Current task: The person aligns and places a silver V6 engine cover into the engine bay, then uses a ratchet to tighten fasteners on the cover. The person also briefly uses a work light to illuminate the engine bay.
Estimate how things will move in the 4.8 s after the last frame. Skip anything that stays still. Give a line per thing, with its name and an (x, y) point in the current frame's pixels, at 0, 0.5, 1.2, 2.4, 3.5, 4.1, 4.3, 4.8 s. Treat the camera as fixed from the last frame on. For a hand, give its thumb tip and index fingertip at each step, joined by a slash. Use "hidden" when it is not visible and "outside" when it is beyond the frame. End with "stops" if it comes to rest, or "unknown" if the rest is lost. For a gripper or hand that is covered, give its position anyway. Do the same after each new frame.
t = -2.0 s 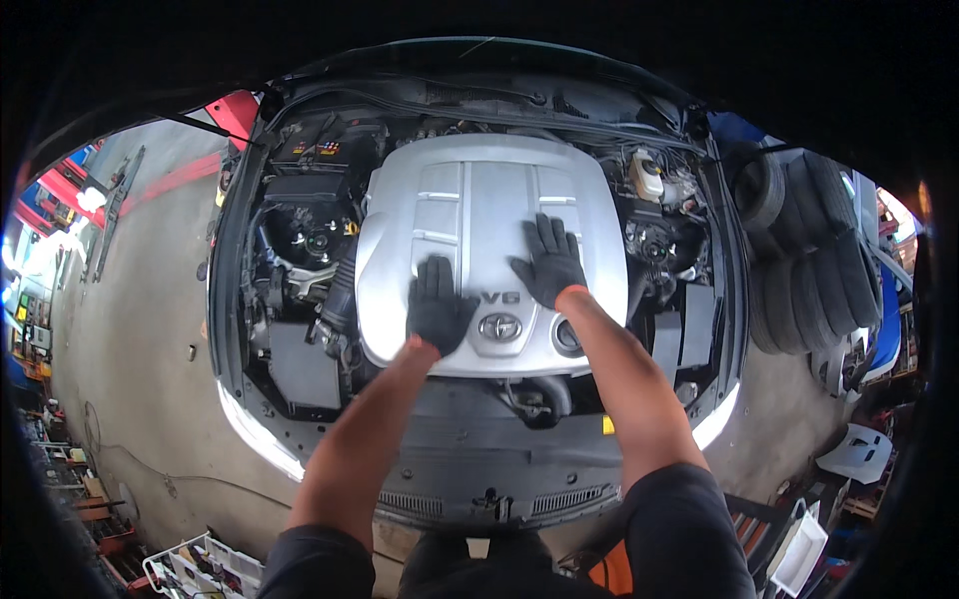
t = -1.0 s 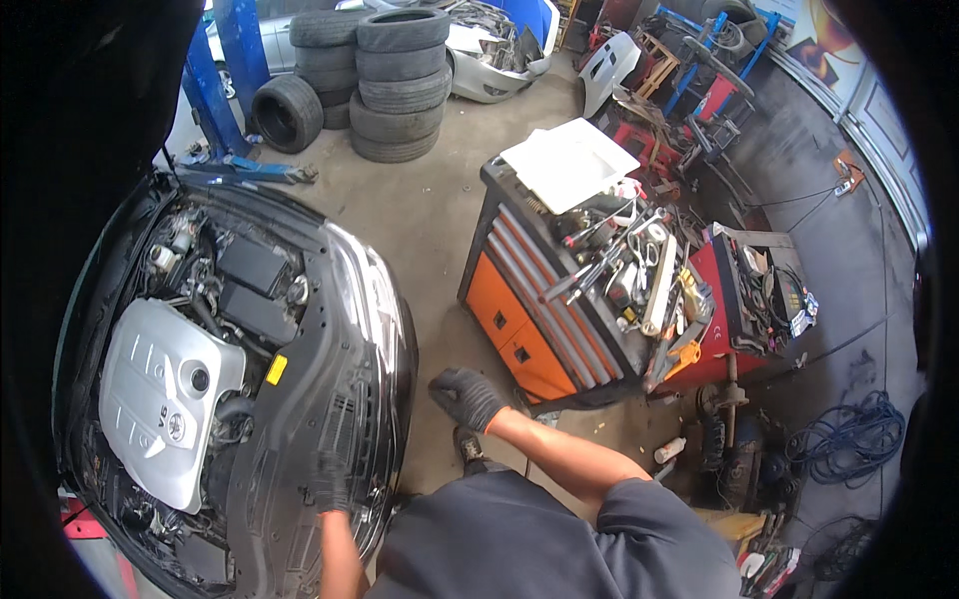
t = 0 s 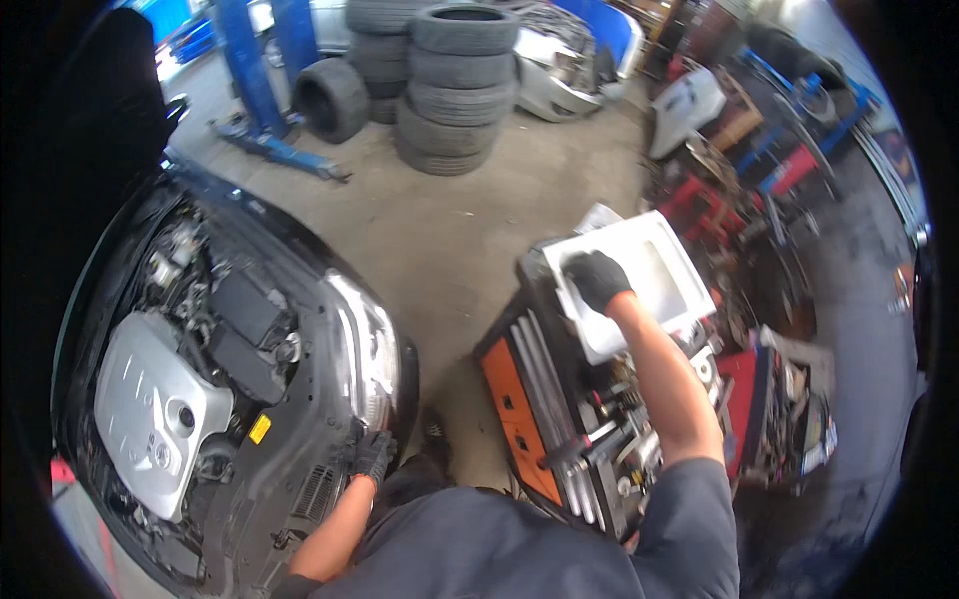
left hand: (392, 430)/(395, 432) (368, 463)/(366, 458) (405, 501)/(411, 489) (305, 567)/(305, 564) (313, 571)/(314, 568) (343, 571)/(341, 568) (340, 572)/(338, 568) (331, 568)/(327, 562)
right hand: (580, 279)/(570, 277) (583, 268)/(582, 269) (430, 463)/(415, 460) (175, 403)/(177, 397) (169, 382)/(170, 384) (166, 383)/(169, 378) (166, 379)/(173, 372) (169, 374)/(177, 369)

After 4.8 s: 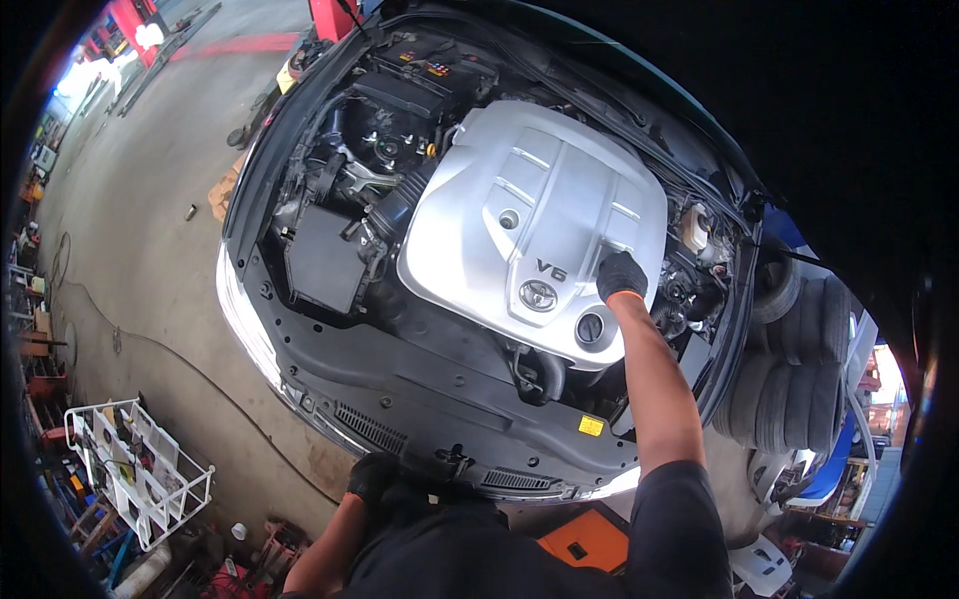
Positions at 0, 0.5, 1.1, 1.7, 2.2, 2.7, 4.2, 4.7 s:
left hand: (394, 470)/(397, 461) (398, 463)/(401, 458) (398, 469)/(397, 463) (398, 457)/(398, 449) (432, 437)/(439, 435) (425, 411)/(421, 397) (361, 367)/(323, 381) (360, 363)/(321, 378)
right hand: (609, 264)/(610, 269) (611, 269)/(610, 268) (614, 267)/(613, 269) (613, 263)/(615, 268) (442, 440)/(442, 427) (448, 403)/(450, 393) (537, 217)/(536, 216) (541, 220)/(542, 217)

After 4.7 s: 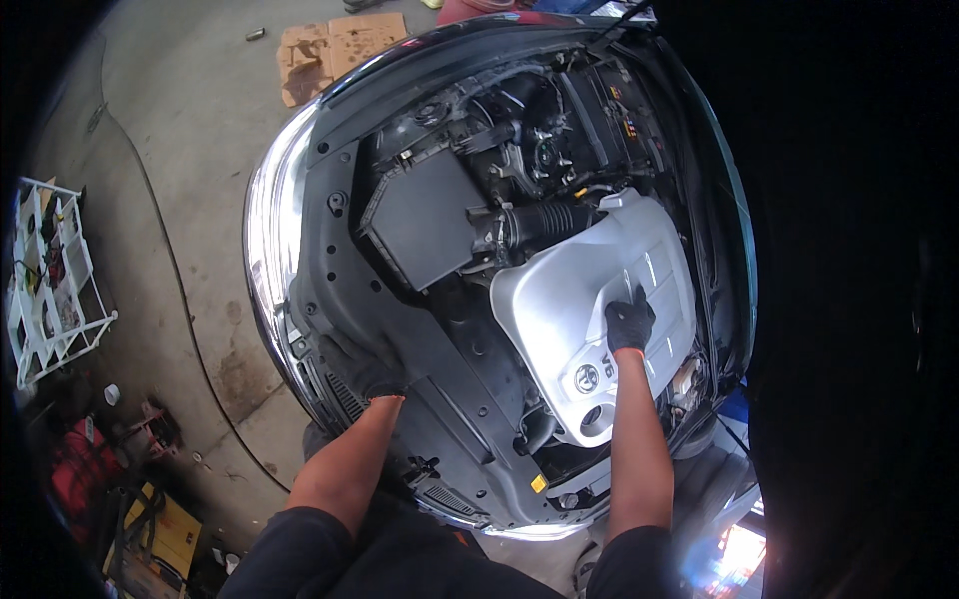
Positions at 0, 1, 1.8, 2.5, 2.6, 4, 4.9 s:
left hand: (384, 335)/(332, 328) (380, 333)/(329, 327) (385, 338)/(334, 329) (379, 327)/(330, 321) (379, 325)/(330, 319) (445, 526)/(447, 512) outside
right hand: (609, 309)/(610, 306) (614, 305)/(620, 304) (617, 306)/(619, 306) (611, 329)/(611, 329) (609, 347)/(610, 348) outside outside

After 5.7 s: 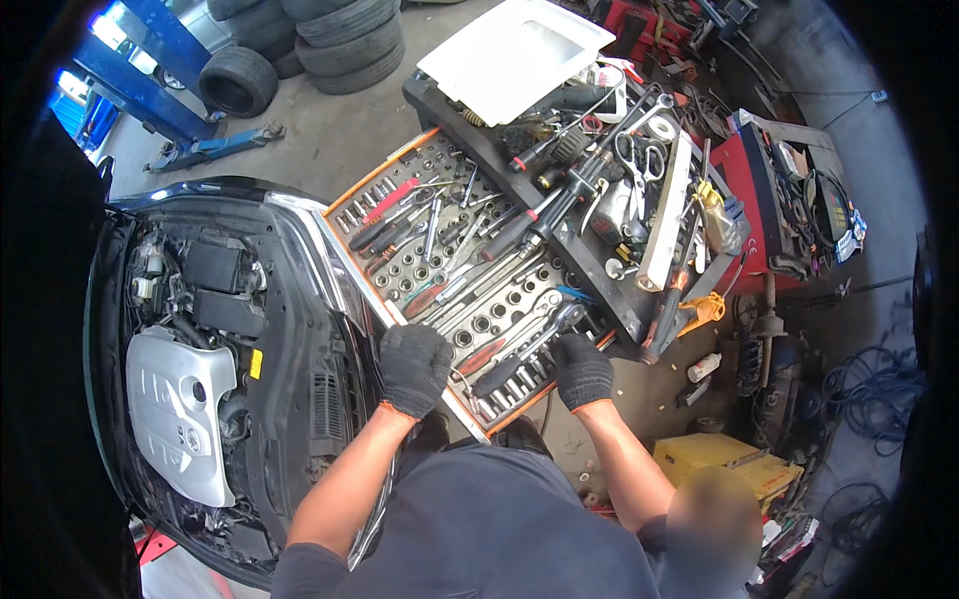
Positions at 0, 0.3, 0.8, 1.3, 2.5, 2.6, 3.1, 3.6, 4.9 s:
black-handled ratchet: hidden hidden hidden hidden (498, 383) (498, 379) (403, 274) (401, 248) (370, 473)
socket extension bar: hidden hidden hidden hidden hidden hidden hidden (370, 223) (357, 446)
left hand: (447, 351)/(442, 344) (488, 374)/(485, 365) (432, 302)/(428, 291) (397, 258)/(393, 231) (360, 208)/(346, 213) (357, 210)/(348, 211) (367, 208)/(353, 214) (365, 217)/(362, 217) (319, 438)/(331, 427)
right hand: (558, 348)/(563, 343) (555, 348)/(566, 321) (550, 343)/(564, 326) (560, 343)/(570, 343) (489, 384)/(484, 379) (489, 382)/(484, 375) (397, 284)/(401, 256) (384, 258)/(400, 244) (374, 489)/(362, 484)

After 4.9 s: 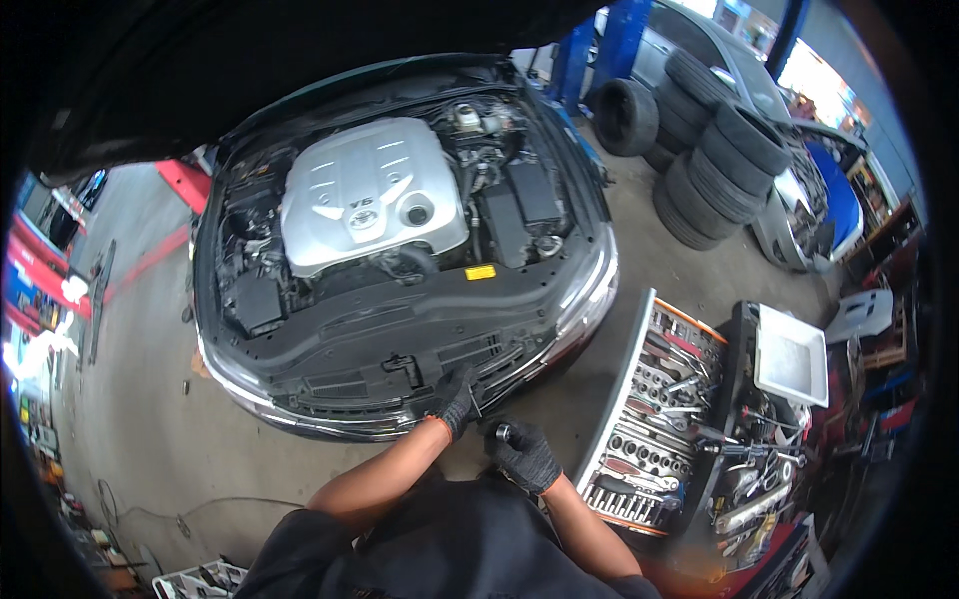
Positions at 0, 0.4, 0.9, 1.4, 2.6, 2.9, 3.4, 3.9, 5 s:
black-handled ratchet: (503, 436) (391, 432) (338, 424) (312, 427) (368, 313) (354, 264) (360, 163) (353, 159) (341, 164)
socket extension bar: (475, 403) (382, 418) (349, 415) (330, 426) (341, 344) (327, 296) (339, 187) stops
left hand: (464, 364)/(480, 372) (362, 376)/(376, 387) (311, 382)/(327, 367) (322, 389)/(338, 376) (325, 351)/(346, 366) (312, 321)/(333, 327) (331, 343)/(298, 332) stops
right hand: (489, 445)/(482, 432) (378, 444)/(373, 432) (332, 415)/(329, 410) (318, 426)/(297, 407) (356, 318)/(354, 313) (345, 254)/(348, 254) (348, 165)/(358, 166) (342, 169)/(347, 163) (329, 170)/(333, 162)

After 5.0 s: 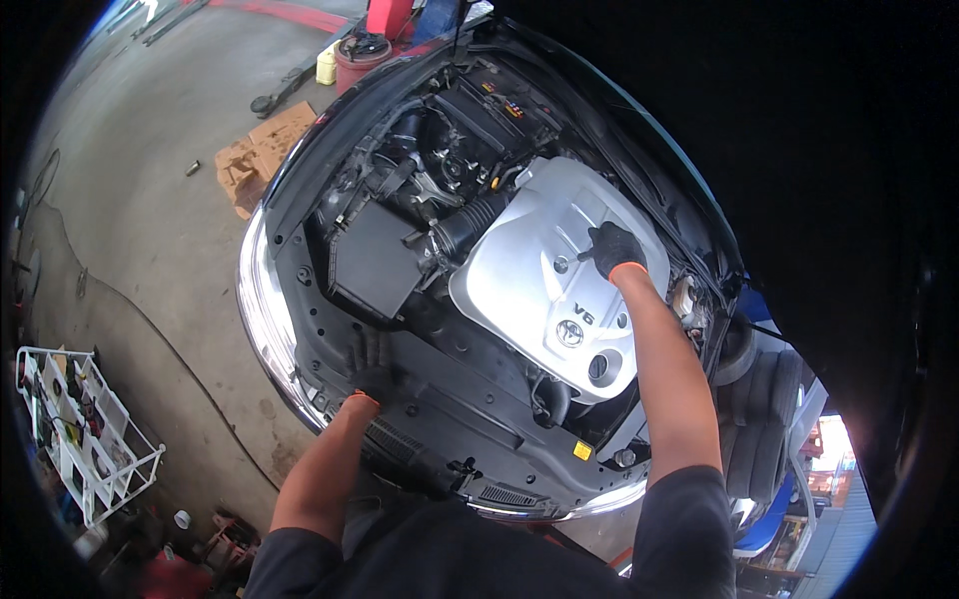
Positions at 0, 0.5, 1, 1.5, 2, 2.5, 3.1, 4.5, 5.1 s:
black-handled ratchet: (607, 249) (607, 249) (607, 247) (628, 276) (619, 243) (615, 245) (613, 246) (657, 314) (658, 317)
socket extension bar: (577, 259) (579, 259) (577, 260) (577, 259) (579, 257) (578, 259) (578, 257) (631, 317) (630, 318)
left hand: (405, 373)/(383, 332) (407, 375)/(384, 332) (409, 376)/(386, 333) (410, 375)/(388, 331) (411, 377)/(388, 334) (407, 379)/(386, 335) (408, 378)/(388, 333) (385, 365)/(376, 333) (392, 377)/(372, 332)
right hand: (593, 238)/(601, 231) (595, 241)/(601, 240) (599, 235)/(607, 236) (601, 254)/(599, 254) (616, 245)/(622, 242) (615, 241)/(613, 236) (606, 263)/(603, 241) (647, 303)/(653, 298) (651, 304)/(659, 304)

